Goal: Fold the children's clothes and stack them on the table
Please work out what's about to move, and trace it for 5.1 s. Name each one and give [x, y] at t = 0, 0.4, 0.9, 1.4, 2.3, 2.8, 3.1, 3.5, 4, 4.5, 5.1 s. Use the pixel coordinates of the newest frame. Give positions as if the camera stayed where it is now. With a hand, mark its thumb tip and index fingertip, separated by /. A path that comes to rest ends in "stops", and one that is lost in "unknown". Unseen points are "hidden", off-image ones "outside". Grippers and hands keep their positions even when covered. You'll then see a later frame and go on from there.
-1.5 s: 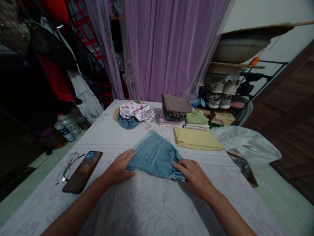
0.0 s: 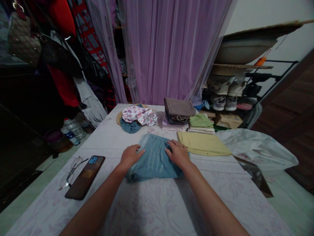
left hand: [143, 149]/[140, 147] [142, 149]/[139, 150] [142, 148]/[141, 142] [153, 149]/[151, 141] [152, 149]/[151, 140] [132, 156]/[133, 154] [130, 182]/[129, 174] [132, 169]/[131, 172] [134, 157]/[134, 156] [133, 173]/[135, 161] [134, 182]/[134, 168]
right hand: [167, 148]/[167, 141] [170, 142]/[170, 142] [166, 143]/[164, 139] [158, 154]/[160, 145] [157, 151]/[159, 144] [156, 158]/[152, 152] [142, 182]/[139, 172] [141, 179]/[139, 170] [141, 168]/[144, 175] [143, 166]/[147, 176] [140, 169]/[142, 162]

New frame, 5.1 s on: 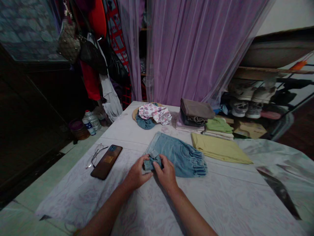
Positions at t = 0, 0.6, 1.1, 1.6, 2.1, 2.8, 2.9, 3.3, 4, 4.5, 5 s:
left hand: [149, 173]/[150, 161] [142, 170]/[150, 166] [140, 171]/[145, 160] [143, 169]/[147, 163] [162, 146]/[159, 143] [158, 148]/[157, 144] [157, 150]/[156, 144] [168, 164]/[172, 158] [161, 148]/[161, 139] [155, 152]/[153, 144] [149, 148]/[150, 151]
right hand: [156, 163]/[157, 156] [157, 156]/[157, 155] [149, 168]/[145, 165] [159, 173]/[158, 167] [169, 165]/[170, 154] [173, 165]/[170, 163] [172, 165]/[169, 164] [173, 167]/[169, 165] [173, 166]/[169, 164] [172, 167]/[170, 166] [176, 166]/[172, 168]

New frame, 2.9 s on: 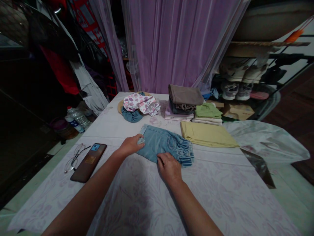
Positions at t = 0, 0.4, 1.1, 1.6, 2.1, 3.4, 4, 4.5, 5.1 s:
light blue denim shorts: [164, 144] [165, 143] [165, 143] [162, 144] [158, 148] [161, 146] [145, 138] [142, 149] [145, 147]
left hand: [143, 144]/[143, 137] [154, 158]/[158, 150] [149, 141]/[148, 131] [140, 147]/[139, 138] [133, 143]/[136, 145] [159, 154]/[160, 146] [134, 135]/[138, 135] [138, 139]/[137, 134] [140, 146]/[135, 139]
right hand: [160, 158]/[157, 157] [160, 160]/[156, 158] [160, 159]/[156, 157] [158, 161]/[157, 159] [161, 160]/[158, 162] [178, 145]/[189, 139] [133, 146]/[131, 139] [141, 147]/[142, 138] [152, 130]/[155, 133]

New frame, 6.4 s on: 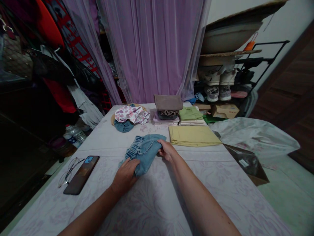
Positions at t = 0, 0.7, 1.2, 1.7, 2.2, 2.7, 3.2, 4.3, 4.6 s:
light blue denim shorts: [144, 151] [190, 111] [195, 131] [197, 134] [193, 134] stops
left hand: [136, 172]/[140, 163] [169, 111]/[172, 110] [175, 141]/[180, 138] [176, 142]/[183, 140] [189, 136]/[187, 127] [181, 138]/[179, 129] [155, 143]/[155, 137] [125, 122]/[122, 118] unknown
right hand: [157, 140]/[158, 143] [221, 107]/[219, 106] [213, 135]/[213, 138] [217, 137]/[218, 140] [193, 130]/[193, 124] [193, 129]/[193, 123] [185, 130]/[190, 124] [163, 142]/[160, 142] [163, 142]/[160, 141]

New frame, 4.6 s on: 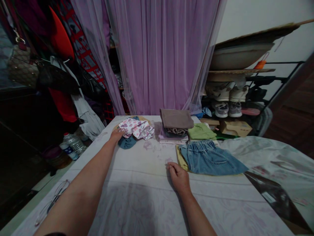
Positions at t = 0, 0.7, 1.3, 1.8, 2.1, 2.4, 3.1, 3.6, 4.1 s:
white heart-print pants: [136, 128] [136, 131] [147, 155] [147, 160] [149, 160] [148, 163] [146, 165] [155, 153] [144, 158]
right hand: [171, 166]/[166, 164] [170, 166]/[167, 164] [150, 185]/[153, 171] [161, 192]/[151, 186] [163, 194]/[152, 187] [160, 198]/[149, 192] [148, 168]/[151, 173] [165, 135]/[170, 136] [170, 149]/[170, 147]

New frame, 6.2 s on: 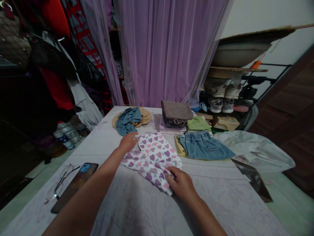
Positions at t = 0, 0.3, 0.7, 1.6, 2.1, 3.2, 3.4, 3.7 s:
white heart-print pants: [153, 159] [155, 157] [146, 158] [145, 155] [150, 156] [152, 155] [153, 160] [157, 162]
left hand: [137, 138]/[137, 134] [143, 141]/[141, 139] [126, 144]/[123, 140] [122, 134]/[121, 136] [137, 139]/[135, 136] [129, 147]/[127, 148] [127, 158]/[125, 156] [137, 158]/[139, 154]
right hand: [167, 173]/[165, 172] [173, 172]/[170, 172] [166, 171]/[165, 162] [169, 166]/[168, 160] unknown

